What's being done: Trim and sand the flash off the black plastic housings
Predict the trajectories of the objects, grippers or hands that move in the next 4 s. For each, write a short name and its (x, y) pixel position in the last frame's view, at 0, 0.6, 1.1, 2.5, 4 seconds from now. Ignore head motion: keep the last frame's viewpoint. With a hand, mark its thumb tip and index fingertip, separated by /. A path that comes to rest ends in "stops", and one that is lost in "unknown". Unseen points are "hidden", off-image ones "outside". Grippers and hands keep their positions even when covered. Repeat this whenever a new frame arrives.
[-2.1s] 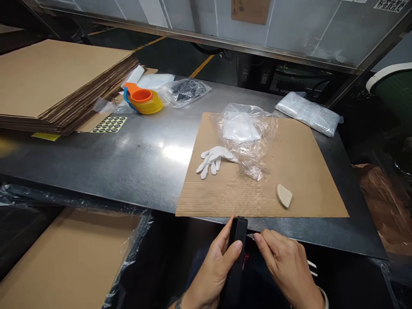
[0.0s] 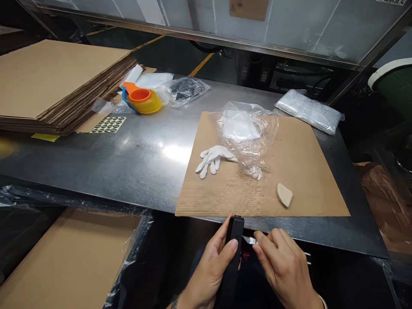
black plastic housing: (232, 260) (231, 261) (232, 262) (235, 264) (256, 233)
metal utility knife: (254, 242) (256, 238) (256, 238) (269, 213) (290, 209)
left hand: (238, 237)/(232, 215) (237, 238)/(235, 217) (238, 240)/(236, 216) (239, 242)/(238, 218) (233, 245)/(244, 236)
right hand: (258, 245)/(254, 236) (260, 243)/(255, 232) (261, 242)/(256, 232) (256, 210)/(258, 223) (271, 206)/(265, 199)

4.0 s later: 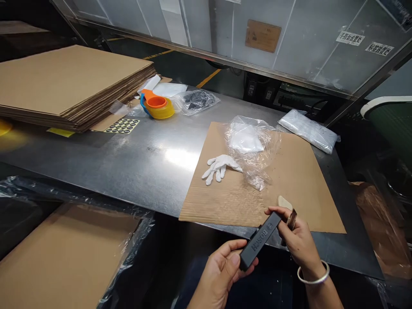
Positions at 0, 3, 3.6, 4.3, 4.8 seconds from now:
black plastic housing: (260, 241) hidden (225, 267) stops
metal utility knife: (292, 221) (243, 252) (244, 248) (243, 254) (245, 252)
right hand: (274, 216)/(268, 210) (248, 253)/(244, 252) (248, 251)/(242, 247) (248, 254)/(243, 253) (250, 256)/(244, 252)

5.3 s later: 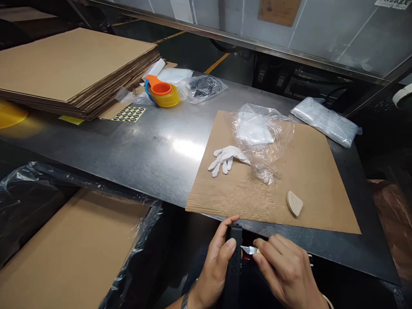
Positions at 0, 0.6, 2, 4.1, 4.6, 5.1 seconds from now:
black plastic housing: (234, 266) (234, 267) hidden hidden (241, 198) (241, 198)
metal utility knife: (253, 251) (253, 251) (268, 207) (268, 197) stops
small clear plastic bag: hidden hidden hidden hidden (255, 132) (271, 130)
right hand: (259, 253)/(253, 248) (259, 254)/(253, 250) (258, 202)/(259, 213) (249, 161)/(247, 159) (253, 132)/(255, 130) (272, 129)/(268, 133)

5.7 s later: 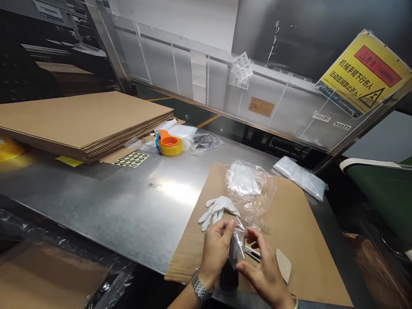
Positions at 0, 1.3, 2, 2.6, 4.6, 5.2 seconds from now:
black plastic housing: (229, 270) (229, 270) (229, 258) (218, 308) outside hidden
small clear plastic bag: (237, 242) (228, 247) (196, 249) (216, 261) outside hidden
left hand: (237, 221)/(239, 230) (224, 254)/(222, 267) (189, 248)/(198, 240) (201, 265)/(208, 257) (46, 281)/(47, 277) unknown
right hand: (245, 255)/(245, 232) (222, 263)/(230, 272) (230, 260)/(231, 263) (221, 306)/outside unknown

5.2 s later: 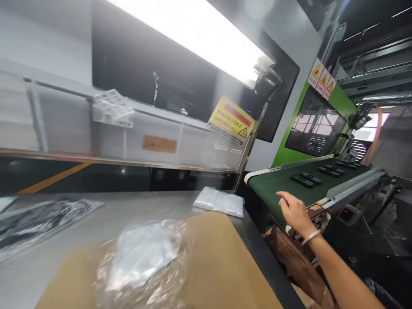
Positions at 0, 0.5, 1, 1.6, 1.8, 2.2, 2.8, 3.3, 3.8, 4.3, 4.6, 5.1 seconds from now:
black plastic housing: (303, 181) (299, 180) outside outside hidden hidden hidden hidden hidden hidden hidden hidden
right hand: (280, 199)/(276, 195) (299, 179)/(302, 178) outside outside outside unknown

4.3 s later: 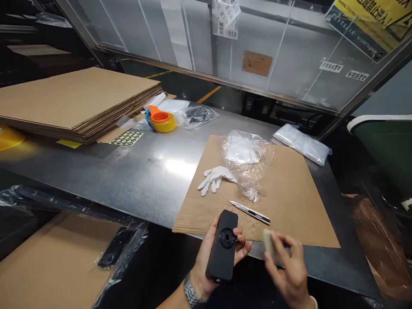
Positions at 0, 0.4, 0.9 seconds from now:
black plastic housing: (223, 245) (234, 246) (231, 247)
beige sanding block: (270, 245) (289, 215) (287, 211)
left hand: (224, 216)/(235, 219) (243, 228)/(241, 215) (233, 224)/(235, 212)
right hand: (271, 251)/(273, 232) (285, 215)/(286, 206) (251, 220)/(246, 211)

